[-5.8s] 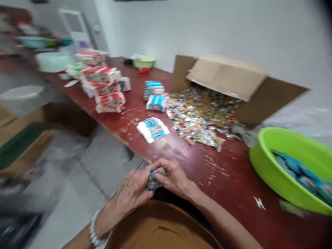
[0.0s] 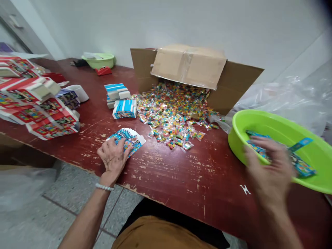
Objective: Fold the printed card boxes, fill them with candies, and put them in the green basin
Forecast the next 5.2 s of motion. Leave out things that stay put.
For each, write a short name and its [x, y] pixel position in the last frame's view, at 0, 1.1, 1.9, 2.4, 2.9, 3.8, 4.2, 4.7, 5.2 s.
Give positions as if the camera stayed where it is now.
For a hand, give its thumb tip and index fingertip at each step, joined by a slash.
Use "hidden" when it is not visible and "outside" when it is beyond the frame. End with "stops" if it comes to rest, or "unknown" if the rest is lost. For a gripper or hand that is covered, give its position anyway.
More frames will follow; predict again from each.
blue printed card box: [130, 144] [147, 173] [154, 183] [152, 180] [154, 183] [149, 184] [157, 184] [132, 230] [153, 185]
small clear candy packet: hidden hidden hidden hidden hidden [186, 146] [186, 146] [188, 148] [155, 169]
left hand: [130, 145]/[126, 144] [155, 174]/[157, 178] [148, 171]/[149, 170] [139, 166]/[156, 169] [138, 164]/[162, 176] [146, 161]/[155, 180] [159, 171]/[159, 165] [132, 232]/[136, 221] [157, 189]/[158, 172]
right hand: [227, 151]/[229, 148] [149, 168]/[150, 155] [152, 167]/[155, 162] [152, 171]/[154, 167] [150, 175]/[151, 171] [151, 169]/[150, 172] [168, 153]/[165, 153] [187, 145]/[189, 144] [158, 167]/[159, 167]

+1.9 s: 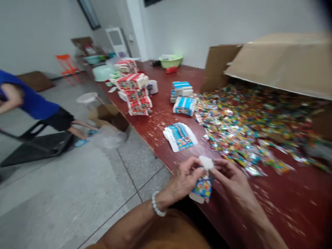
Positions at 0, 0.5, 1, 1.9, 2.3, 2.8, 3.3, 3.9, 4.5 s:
blue printed card box: [203, 184] [200, 180] [203, 184] [196, 182] [204, 187] [170, 209] [200, 185] stops
small clear candy packet: hidden hidden hidden [257, 167] [257, 167] [255, 170] [214, 173] hidden hidden
left hand: [205, 171]/[205, 170] [197, 162]/[209, 172] [197, 160]/[215, 183] [203, 160]/[205, 182] [217, 177]/[213, 170] [175, 212]/[178, 205] [211, 193]/[211, 177] [213, 169]/[212, 165] [206, 159]/[217, 164]
right hand: [210, 169]/[210, 165] [206, 172]/[207, 170] [206, 176]/[204, 171] [208, 170]/[205, 173] [229, 164]/[224, 162] [254, 166]/[257, 166] [216, 173]/[216, 172] [221, 175]/[214, 178] [217, 175]/[215, 177]

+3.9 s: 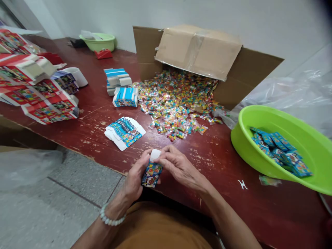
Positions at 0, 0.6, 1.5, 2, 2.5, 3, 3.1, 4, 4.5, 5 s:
blue printed card box: [152, 173] [153, 174] [154, 176] [158, 168] hidden hidden hidden hidden hidden hidden
blue printed card box: hidden hidden hidden hidden [129, 135] [129, 135] [129, 136] [137, 164] [141, 158] [151, 162]
left hand: [153, 157]/[156, 152] [149, 150]/[161, 149] [158, 155]/[164, 152] [151, 147]/[158, 145] [130, 141]/[123, 135] [130, 143]/[124, 137] [130, 142]/[123, 135] [145, 167]/[150, 166] [153, 157]/[151, 156] [150, 154]/[145, 148]
right hand: [159, 160]/[155, 165] [158, 160]/[158, 162] [158, 164]/[161, 168] [159, 176]/[157, 152] [218, 139]/[245, 120] [141, 140]/[143, 129] [140, 140]/[142, 130] [142, 144]/[141, 145] [146, 149]/[146, 151] [153, 146]/[154, 149]

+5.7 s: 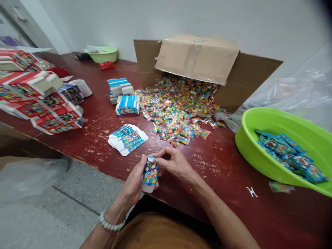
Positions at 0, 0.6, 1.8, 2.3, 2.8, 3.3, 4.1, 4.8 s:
blue printed card box: [150, 174] [152, 173] [149, 162] [156, 166] [158, 169] [159, 169] [162, 171] [164, 176]
left hand: [149, 154]/[158, 164] [153, 156]/[157, 166] [154, 159]/[144, 147] [163, 168]/[165, 162] [162, 171]/[165, 163] [162, 173]/[165, 169] [166, 174]/[168, 171] [169, 171]/[170, 165]
right hand: [153, 159]/[155, 160] [156, 157]/[157, 158] [180, 147]/[183, 148] [163, 160]/[159, 163] [166, 165]/[159, 166] [168, 169]/[160, 167] [174, 169]/[169, 167] [168, 163]/[164, 164]

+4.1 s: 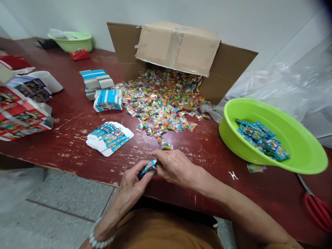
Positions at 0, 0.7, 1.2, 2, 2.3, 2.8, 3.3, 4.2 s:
blue printed card box: [148, 169] [149, 174] [147, 177] [142, 179] [142, 180] [143, 179] [144, 180] [120, 221]
small clear candy packet: [164, 144] [164, 144] [164, 144] [164, 144] [164, 144] [164, 144] [164, 144] [152, 172]
left hand: [153, 171]/[154, 168] [154, 168]/[156, 162] [143, 161]/[152, 162] [138, 165]/[144, 160] [141, 163]/[144, 161] [138, 158]/[154, 160] [142, 157]/[154, 158] [120, 222]/[121, 215]
right hand: [160, 165]/[155, 164] [153, 160]/[149, 161] [151, 161]/[151, 150] [147, 159]/[146, 157] [147, 166]/[143, 166] [146, 166]/[146, 165] [146, 173]/[142, 174] [153, 172]/[151, 163]

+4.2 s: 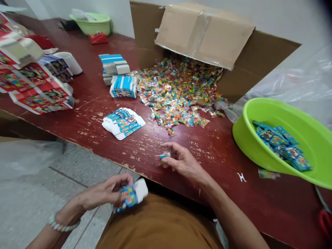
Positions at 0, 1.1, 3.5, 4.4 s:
blue printed card box: [129, 196] [149, 172] hidden hidden
blue printed card box: [129, 126] [129, 126] [127, 130] [128, 161]
left hand: [129, 197]/[130, 191] [151, 155]/[156, 156] [127, 131]/[123, 132] [144, 174]/[144, 173]
right hand: [163, 159]/[161, 150] [153, 157]/[153, 158] [155, 140]/[163, 126] [138, 155]/[136, 145]

